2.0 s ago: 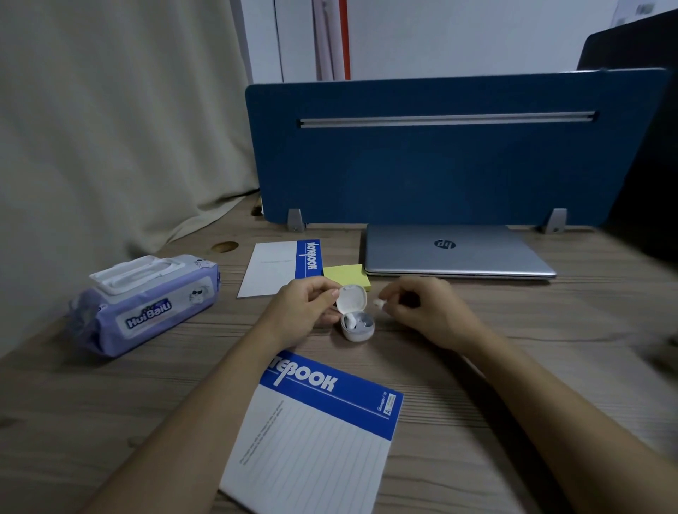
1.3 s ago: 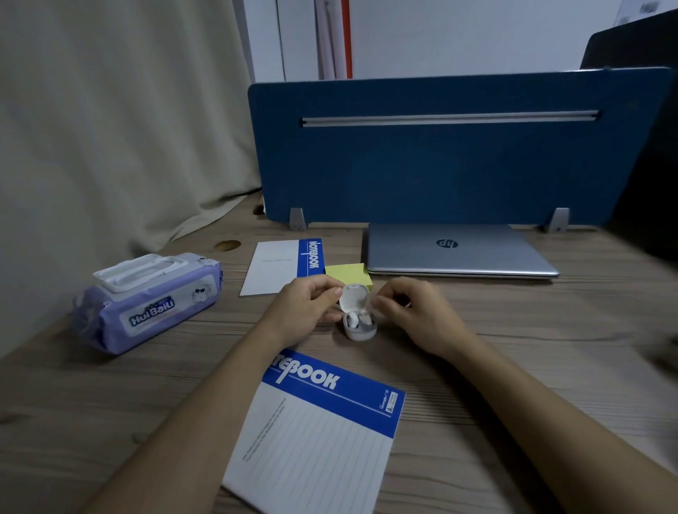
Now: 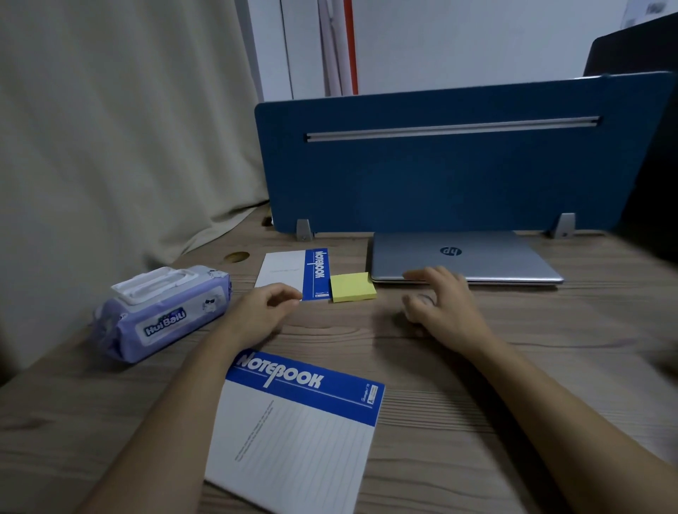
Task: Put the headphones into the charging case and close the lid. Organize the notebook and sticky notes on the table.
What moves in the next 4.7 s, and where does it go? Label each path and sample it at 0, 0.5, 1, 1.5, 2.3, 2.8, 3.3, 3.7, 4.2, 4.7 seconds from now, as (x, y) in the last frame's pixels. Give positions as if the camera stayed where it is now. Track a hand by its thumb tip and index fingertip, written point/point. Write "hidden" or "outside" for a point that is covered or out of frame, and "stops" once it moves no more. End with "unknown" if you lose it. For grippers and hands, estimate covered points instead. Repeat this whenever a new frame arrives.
blue and white notebook: (295, 429) (296, 435) (293, 436) (331, 296) (288, 269) (293, 268) (296, 269) (318, 261) (341, 259) (342, 257)
yellow sticky note pad: (353, 286) (353, 286) (353, 286) (353, 286) (353, 286) (337, 279) (342, 296) (376, 308) (378, 306) (383, 308)
left hand: (297, 301)/(303, 297) (296, 286)/(309, 303) (296, 288)/(308, 299) (263, 265)/(262, 259) (298, 300)/(270, 276) (285, 293)/(273, 271) (280, 293)/(266, 271) (287, 285)/(301, 275) (308, 281)/(321, 276) (330, 285)/(332, 268)
right hand: (404, 294)/(401, 274) (342, 392)/(339, 359) (340, 397)/(348, 376) (389, 301)/(390, 303) (316, 291)/(317, 283) (323, 285)/(343, 261) (330, 306)/(343, 287) (390, 320)/(395, 293) (382, 324)/(383, 285) (384, 328)/(388, 287)

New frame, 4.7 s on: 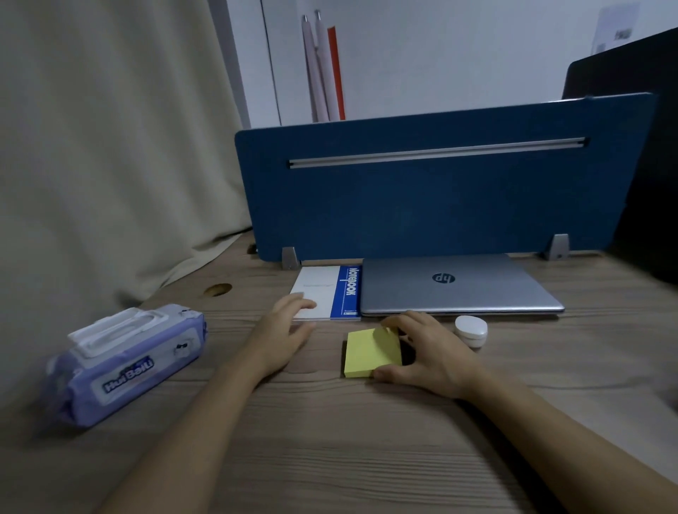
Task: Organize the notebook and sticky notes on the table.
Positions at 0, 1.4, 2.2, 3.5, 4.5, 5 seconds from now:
white earbud charging case: (470, 331) (442, 328) (358, 315) (345, 297) stops
yellow sticky note pad: (372, 352) (338, 288) stops
purple wet wipes pack: (127, 362) (127, 362) (127, 362) (127, 362) (165, 351) (204, 338)
left hand: (315, 322)/(317, 302) (337, 303)/(323, 266) (298, 322)/(300, 301) (237, 364)/(245, 337) (103, 314)/(128, 307) (187, 335)/(186, 306)
right hand: (374, 373)/(378, 323) (418, 336)/(422, 315) (346, 330)/(354, 307) (301, 373)/(304, 358) (237, 326)/(242, 325) (244, 327)/(246, 326)

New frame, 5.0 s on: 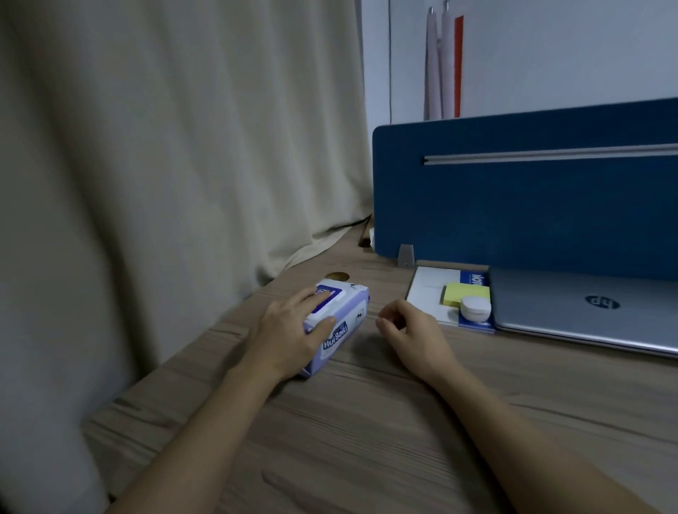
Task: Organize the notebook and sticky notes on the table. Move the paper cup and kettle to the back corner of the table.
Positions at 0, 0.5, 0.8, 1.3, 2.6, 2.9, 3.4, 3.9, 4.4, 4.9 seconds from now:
purple wet wipes pack: (329, 320) (378, 286) (390, 271) (390, 264) stops
left hand: (330, 316)/(325, 289) (396, 297)/(381, 278) (408, 275)/(395, 258) (415, 274)/(404, 257) outside outside outside outside outside outside
right hand: (376, 318)/(378, 317) (490, 334)/(487, 317) (489, 319)/(487, 306) (503, 311)/(503, 300) outside outside outside outside outside outside

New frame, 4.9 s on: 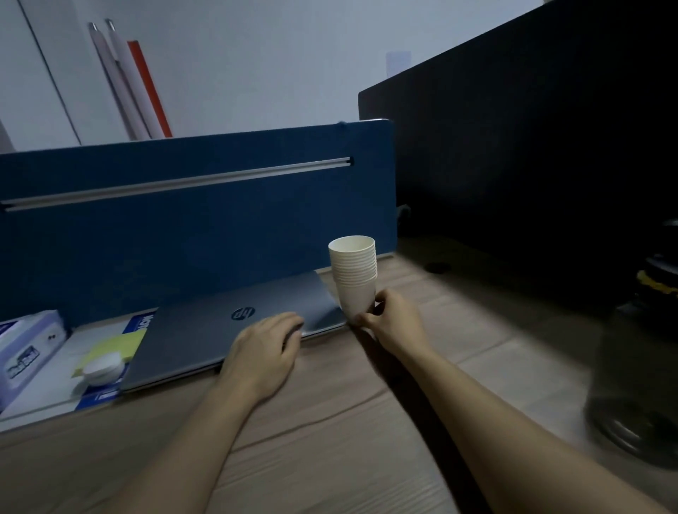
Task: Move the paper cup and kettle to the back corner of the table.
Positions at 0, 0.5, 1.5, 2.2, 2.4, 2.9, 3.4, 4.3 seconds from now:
stack of white paper cups: (353, 264) (333, 242) (327, 240) stops
stack of white paper cups: (357, 299) (335, 270) stops
dark translucent water bottle: (642, 360) (642, 360) (642, 360) (657, 349) (636, 337) (490, 297) (395, 256) (366, 234)
left hand: (297, 332)/(302, 318) (302, 329)/(303, 308) (321, 387)/(325, 354) outside/(417, 473) (411, 507)/(404, 452) (322, 382)/(323, 345) (304, 337)/(304, 313) (316, 318)/(314, 304)
right hand: (352, 320)/(368, 307) (335, 289)/(348, 283) (384, 326)/(390, 316) (658, 461)/outside (635, 436)/outside (483, 366)/(518, 335) (387, 305)/(410, 286) (362, 275)/(378, 268)

